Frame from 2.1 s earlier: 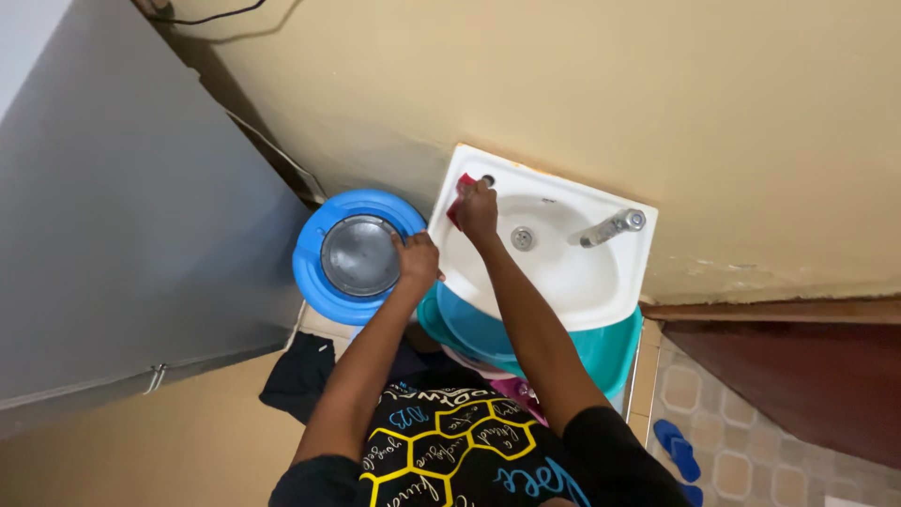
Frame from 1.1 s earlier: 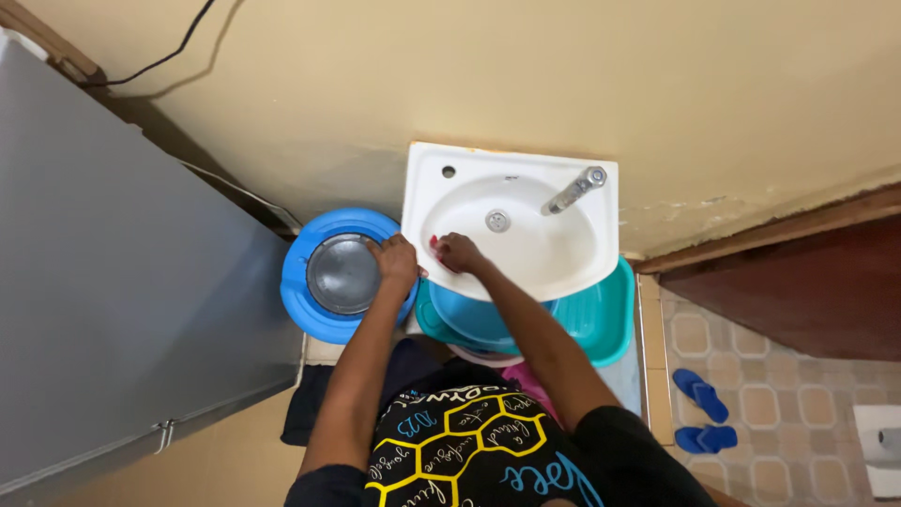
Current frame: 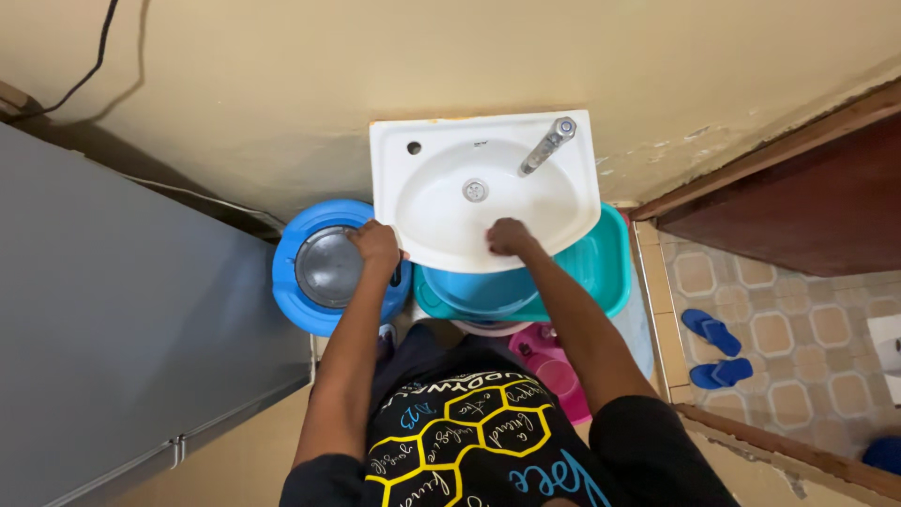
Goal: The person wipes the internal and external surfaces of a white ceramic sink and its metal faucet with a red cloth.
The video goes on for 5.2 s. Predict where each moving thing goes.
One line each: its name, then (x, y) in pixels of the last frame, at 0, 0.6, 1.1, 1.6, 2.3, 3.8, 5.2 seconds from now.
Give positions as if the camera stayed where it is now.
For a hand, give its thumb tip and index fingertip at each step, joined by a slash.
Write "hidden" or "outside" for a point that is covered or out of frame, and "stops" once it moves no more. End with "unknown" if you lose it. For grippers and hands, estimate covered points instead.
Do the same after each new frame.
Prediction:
red cloth: (493, 245) (478, 242) (432, 259) (452, 262) (442, 262) (587, 213) (589, 216)
left hand: (406, 256)/(382, 234) (404, 256)/(382, 235) (406, 257)/(382, 236) (403, 258)/(380, 233) (390, 242)/(378, 232) (400, 259)/(374, 230) (399, 260)/(376, 234)
right hand: (482, 248)/(487, 245) (467, 247)/(474, 246) (422, 249)/(409, 241) (449, 262)/(441, 261) (444, 266)/(438, 267) (579, 216)/(579, 214) (597, 203)/(596, 198)

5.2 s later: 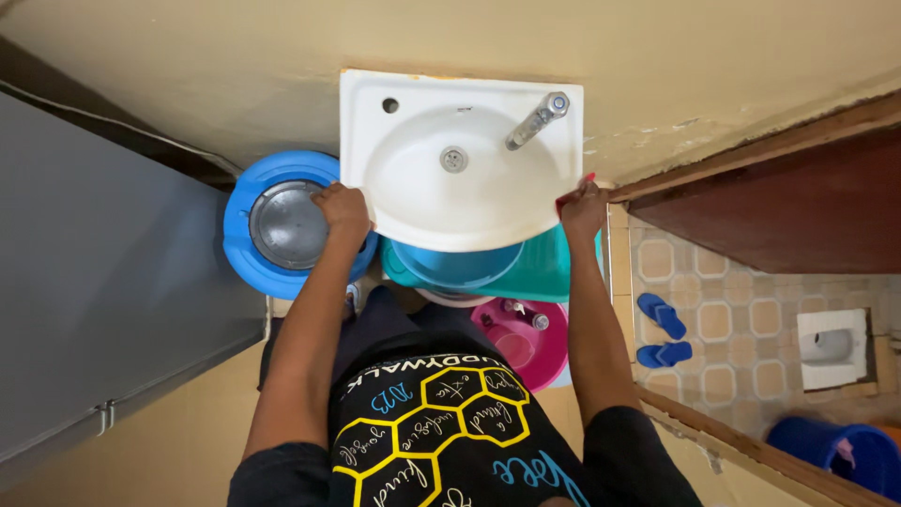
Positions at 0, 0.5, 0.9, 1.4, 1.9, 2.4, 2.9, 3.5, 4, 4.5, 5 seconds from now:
red cloth: (572, 196) (514, 239) (541, 222) (460, 246) (545, 214) (424, 235) (523, 205) (472, 219) (481, 212) (446, 222) (470, 216)
left hand: (370, 226)/(345, 197) (364, 220)/(341, 191) (366, 220)/(341, 190) (362, 213)/(343, 190) (368, 217)/(349, 193) (368, 213)/(352, 192) (365, 203)/(354, 192) (362, 199)/(355, 192) stops
right hand: (581, 183)/(581, 177) (531, 223)/(531, 226) (564, 203)/(562, 207) (479, 223)/(477, 230) (544, 209)/(557, 201) (422, 234)/(416, 222) (522, 205)/(520, 200) (453, 209)/(474, 228) (465, 210)/(467, 209) (429, 213)/(428, 214) (455, 214)/(459, 212)

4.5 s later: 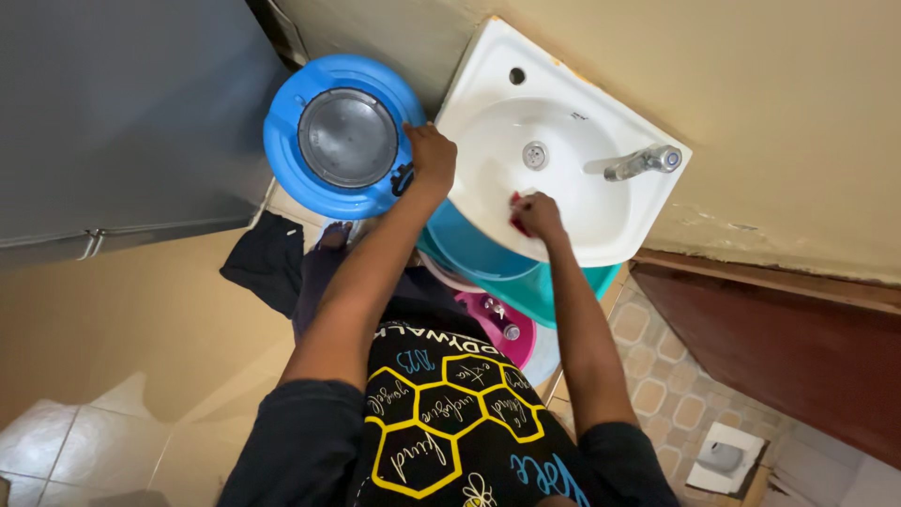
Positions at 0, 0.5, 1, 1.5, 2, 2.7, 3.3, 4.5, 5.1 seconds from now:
red cloth: (520, 214) (541, 219) (559, 229) (555, 228) (484, 190) (485, 177) (606, 210) (578, 165) (589, 141)
right hand: (508, 198)/(504, 199) (528, 211)/(531, 210) (542, 216)/(547, 219) (543, 212)/(550, 211) (477, 179)/(474, 177) (480, 174)/(476, 168) (581, 193)/(588, 194) (588, 129)/(581, 130) (600, 109)/(605, 109)

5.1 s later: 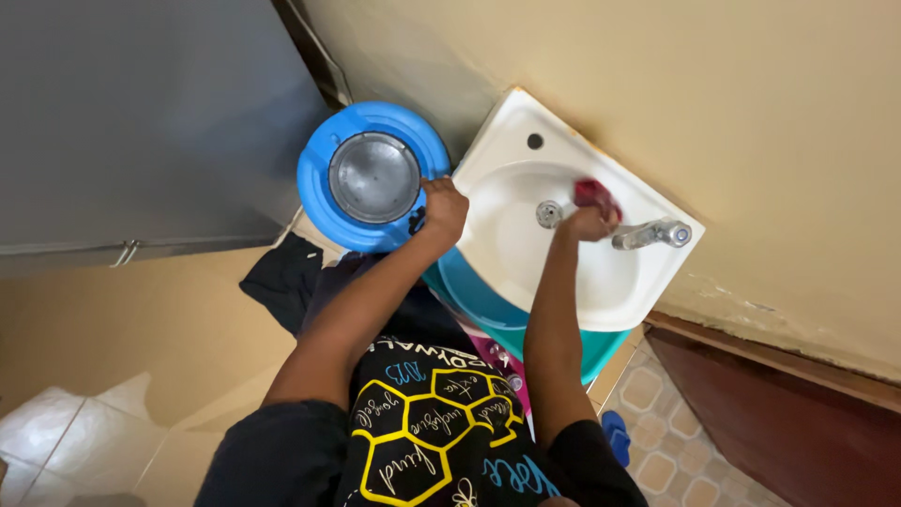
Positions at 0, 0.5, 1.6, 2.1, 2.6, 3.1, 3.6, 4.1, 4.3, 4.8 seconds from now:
red cloth: (594, 197) (599, 200) (548, 167) (514, 157) (485, 168) (475, 180) (483, 172) (496, 166) (495, 163) (502, 128)
left hand: (448, 201)/(445, 178) (448, 211)/(445, 190) (450, 212)/(448, 202) (451, 215)/(451, 206) (455, 212)/(454, 203) (458, 208)/(457, 196) (459, 228)/(457, 201) (465, 233)/(462, 203) (472, 221)/(470, 208) (478, 243)/(471, 201)
right hand: (607, 168)/(612, 169) (643, 192)/(641, 176) (563, 147)/(549, 149) (521, 140)/(509, 156) (484, 158)/(477, 149) (464, 176)/(459, 179) (477, 167)/(474, 170) (507, 140)/(500, 144) (487, 174)/(483, 162) (483, 148)/(480, 129)

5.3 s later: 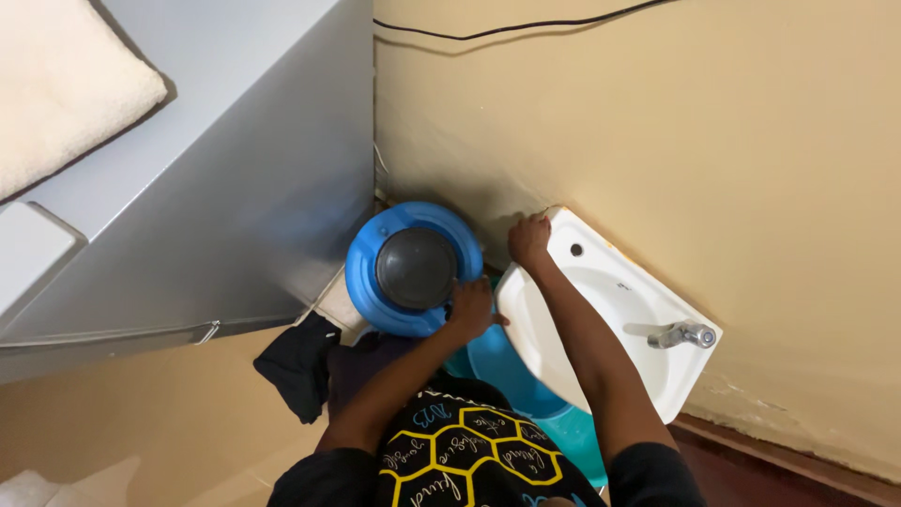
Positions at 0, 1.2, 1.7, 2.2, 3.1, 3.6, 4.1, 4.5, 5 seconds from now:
red cloth: (536, 218) (523, 341) (530, 322) (565, 351) (627, 401) (573, 396) (567, 404) (605, 405) (620, 402)
left hand: (510, 323)/(482, 277) (494, 301)/(477, 276) (486, 326)/(474, 279) (482, 323)/(471, 291) (476, 323)/(471, 288) (477, 319)/(471, 285) stops
right hand: (517, 232)/(522, 228) (514, 322)/(507, 317) (524, 311)/(521, 304) (605, 372)/(621, 373) (618, 397)/(629, 383) (569, 395)/(569, 391) (581, 389)/(583, 387) (627, 386)/(626, 388) (639, 388)/(638, 387)

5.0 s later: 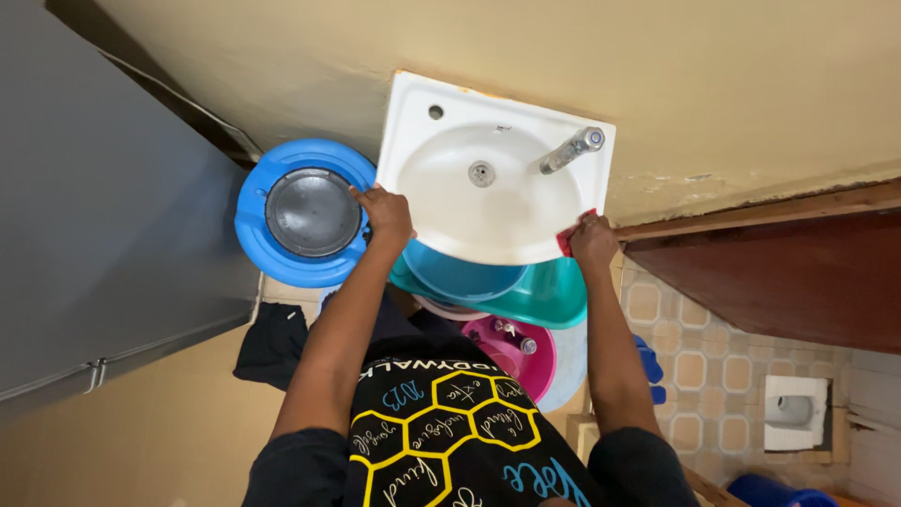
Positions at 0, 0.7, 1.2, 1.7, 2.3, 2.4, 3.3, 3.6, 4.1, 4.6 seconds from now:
red cloth: (572, 237) (571, 223) (564, 216) (571, 217) (563, 231) (559, 244) (505, 263) (520, 259) (534, 262) (542, 252)
left hand: (409, 236)/(385, 205) (406, 237)/(386, 207) (387, 205)/(381, 197) (394, 220)/(386, 203) (399, 229)/(386, 209) (405, 235)/(387, 207) (395, 213)/(385, 198) (403, 234)/(384, 210) (397, 217)/(386, 202) (406, 235)/(386, 210)
right hand: (582, 215)/(581, 214) (586, 201)/(584, 200) (573, 194)/(572, 188) (578, 190)/(575, 188) (575, 206)/(577, 209) (570, 220)/(573, 223) (508, 246)/(509, 246) (523, 240)/(521, 236) (546, 238)/(545, 235) (553, 231)/(558, 233)

